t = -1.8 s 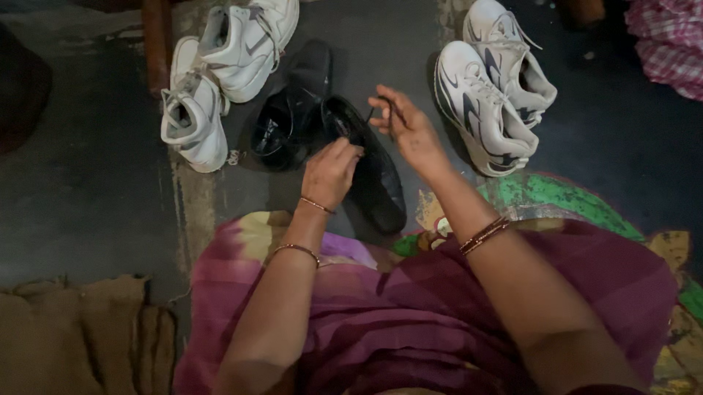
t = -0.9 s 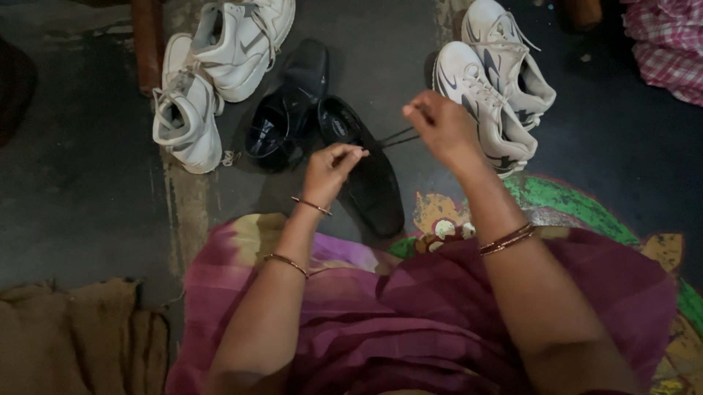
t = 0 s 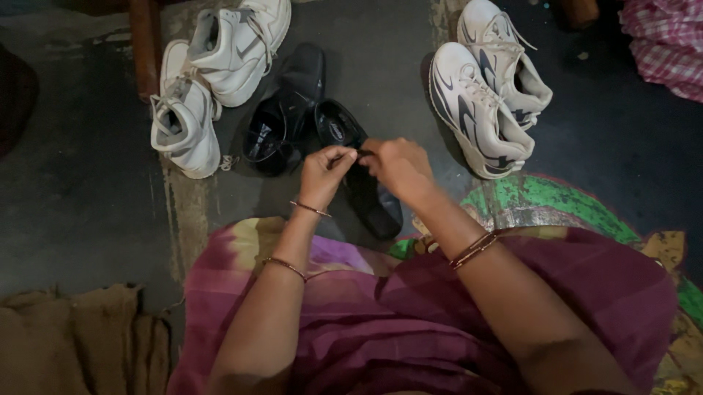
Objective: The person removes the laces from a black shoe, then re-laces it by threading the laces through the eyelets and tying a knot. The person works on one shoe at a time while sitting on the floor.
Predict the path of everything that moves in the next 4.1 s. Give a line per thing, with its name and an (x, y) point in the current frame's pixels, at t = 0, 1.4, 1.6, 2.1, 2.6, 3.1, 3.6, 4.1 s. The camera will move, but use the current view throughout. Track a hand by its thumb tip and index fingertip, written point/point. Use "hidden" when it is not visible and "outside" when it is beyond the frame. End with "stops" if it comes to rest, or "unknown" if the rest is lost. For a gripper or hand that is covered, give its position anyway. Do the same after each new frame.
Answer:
left hand: (354, 153)/(357, 154) (343, 159)/(337, 149) (343, 157)/(335, 157) (332, 159)/(327, 162) (351, 167)/(355, 162) (355, 156)/(355, 164) (345, 170)/(342, 153) (347, 164)/(345, 150)
right hand: (362, 160)/(361, 150) (362, 158)/(368, 151) (370, 150)/(369, 147) (380, 149)/(383, 147) (356, 150)/(353, 149) (361, 160)/(359, 148) (361, 151)/(357, 144) (370, 126)/(363, 124)

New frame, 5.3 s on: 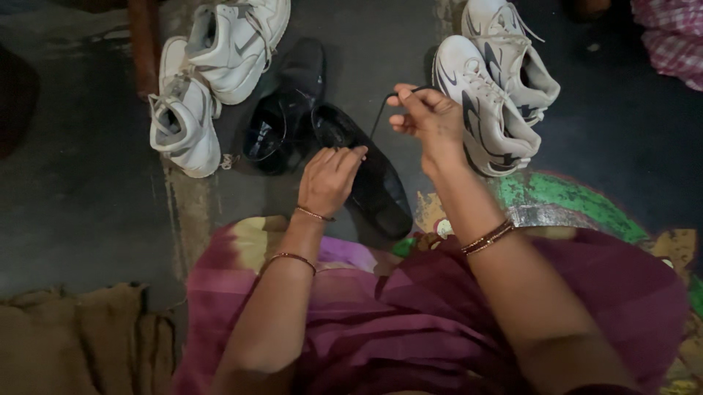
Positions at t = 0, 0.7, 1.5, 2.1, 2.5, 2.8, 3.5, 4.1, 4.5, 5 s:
black leather lace-up shoe: (366, 173) (369, 183) (366, 181) (367, 181) (366, 180) (362, 183) (365, 183) (365, 182) (357, 186) (355, 190)
left hand: (360, 159)/(364, 148) (357, 162)/(359, 168) (323, 160)/(323, 162) (296, 146)/(311, 137) (324, 149)/(332, 133) (312, 143)/(319, 122) (336, 142)/(332, 134) (347, 151)/(343, 149) (336, 154)/(337, 143) (322, 159)/(321, 129)
right hand: (405, 92)/(403, 102) (362, 158)/(374, 147) (395, 169)/(397, 166) (394, 149)/(384, 137) (376, 153)/(376, 144) (355, 153)/(348, 142) (388, 156)/(366, 124) (374, 147)/(363, 122) (355, 155)/(338, 146) (331, 178)/(329, 143)

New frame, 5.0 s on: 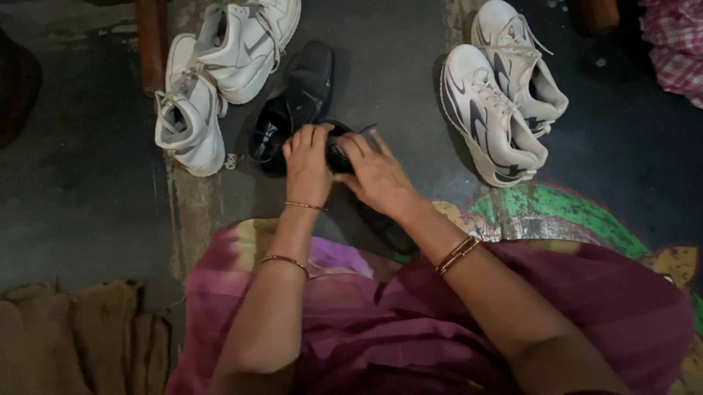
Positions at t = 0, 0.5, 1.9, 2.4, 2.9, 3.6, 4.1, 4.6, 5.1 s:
black leather lace-up shoe: (362, 192) (370, 156) (410, 74) (404, 73) (405, 69) (407, 68) (407, 70) (392, 69) (391, 75)
left hand: (330, 159)/(331, 129) (338, 175)/(331, 167) (418, 98)/(415, 96) (404, 47)/(402, 37) (392, 120)/(414, 94) (391, 97)/(395, 83) (396, 100)/(403, 87) (392, 84)/(385, 75) (392, 88)/(388, 84)
right hand: (339, 179)/(339, 144) (380, 168)/(363, 150) (421, 110)/(424, 95) (388, 126)/(389, 123) (407, 129)/(400, 117) (420, 122)/(405, 121) (427, 112)/(411, 88) (402, 84)/(408, 66) (406, 64)/(406, 58)

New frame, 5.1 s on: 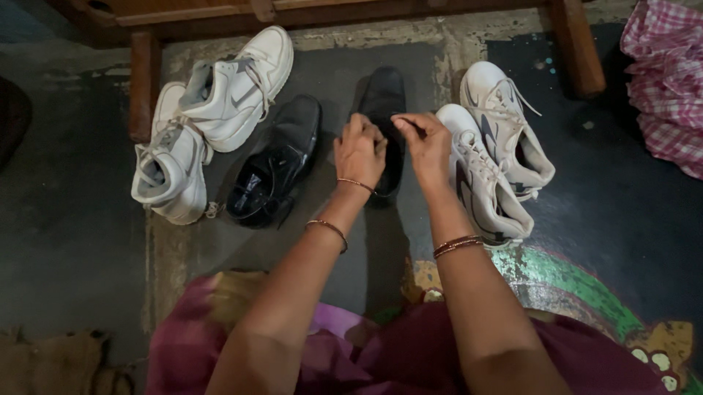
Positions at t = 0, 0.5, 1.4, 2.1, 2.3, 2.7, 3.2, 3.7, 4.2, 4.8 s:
black leather lace-up shoe: (383, 134) (394, 134) (390, 150) (390, 169) stops
black leather lace-up shoe: (275, 161) (275, 161) (292, 157) (334, 201) (327, 206) (340, 205) (342, 206) (346, 213) (359, 233) (347, 235)
left hand: (384, 144)/(380, 141) (375, 158)/(386, 145) (291, 204)/(272, 187) (324, 262)/(335, 249) (289, 255)/(302, 247) (308, 248)/(318, 244) (302, 249)/(319, 241) (300, 254)/(318, 249) (304, 233)/(308, 225) (339, 268)/(350, 252)
right hand: (398, 123)/(399, 117) (409, 105)/(409, 105) (385, 167)/(383, 163) (358, 279)/(371, 234) (359, 261)/(368, 226) (407, 187)/(407, 171) (372, 233)/(369, 214) (399, 255)/(394, 212) (386, 256)/(408, 217) (344, 309)/(343, 253)

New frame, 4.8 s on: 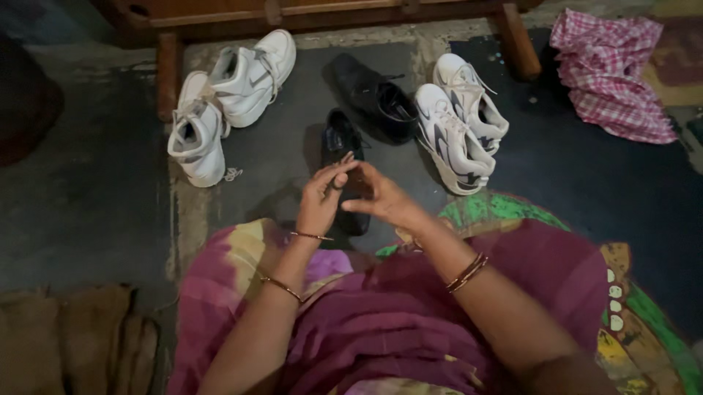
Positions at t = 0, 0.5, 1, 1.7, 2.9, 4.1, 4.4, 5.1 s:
black leather lace-up shoe: (346, 170) (356, 168) (350, 175) (350, 175) (348, 168) (358, 188) (367, 210) (365, 188)
left hand: (343, 177)/(352, 166) (350, 189)/(362, 169) (242, 166)/(247, 159) (218, 167)/(220, 174) (331, 172)/(334, 183) (345, 182)/(355, 184) (372, 190)/(369, 195) (366, 124)/(361, 126)
right hand: (347, 207)/(346, 168) (342, 200)/(345, 178) (455, 125)/(459, 130) (615, 107)/(615, 109) (530, 76)/(523, 87) (401, 168)/(408, 164) (366, 212)/(364, 188) (372, 157)/(371, 146)

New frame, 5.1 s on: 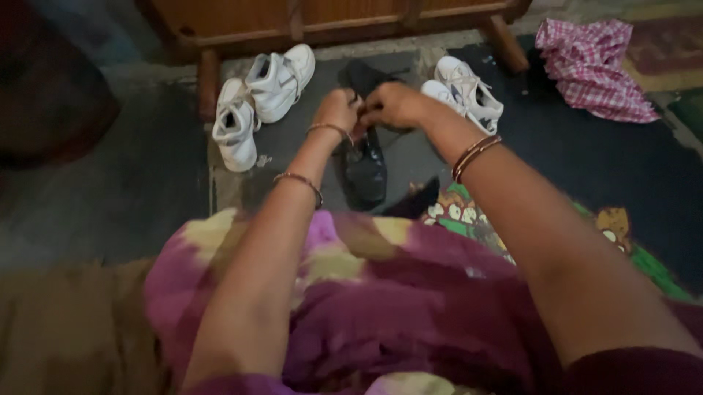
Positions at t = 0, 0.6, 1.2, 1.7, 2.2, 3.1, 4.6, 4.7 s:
black leather lace-up shoe: (362, 157) (357, 140) (354, 128) (357, 123) (356, 120) (358, 128) stops
left hand: (361, 97)/(357, 100) (340, 122)/(343, 126) (339, 127)/(343, 125) (329, 146)/(335, 136) (377, 142)/(379, 137) (358, 139)/(346, 132) (346, 143)/(346, 148) (348, 142)/(348, 146)
right hand: (367, 124)/(366, 115) (360, 117)/(359, 120) (386, 113)/(381, 112) (399, 98)/(393, 93) (381, 115)/(379, 111) (372, 139)/(375, 137) (352, 132)/(356, 130) (353, 133)/(357, 131)

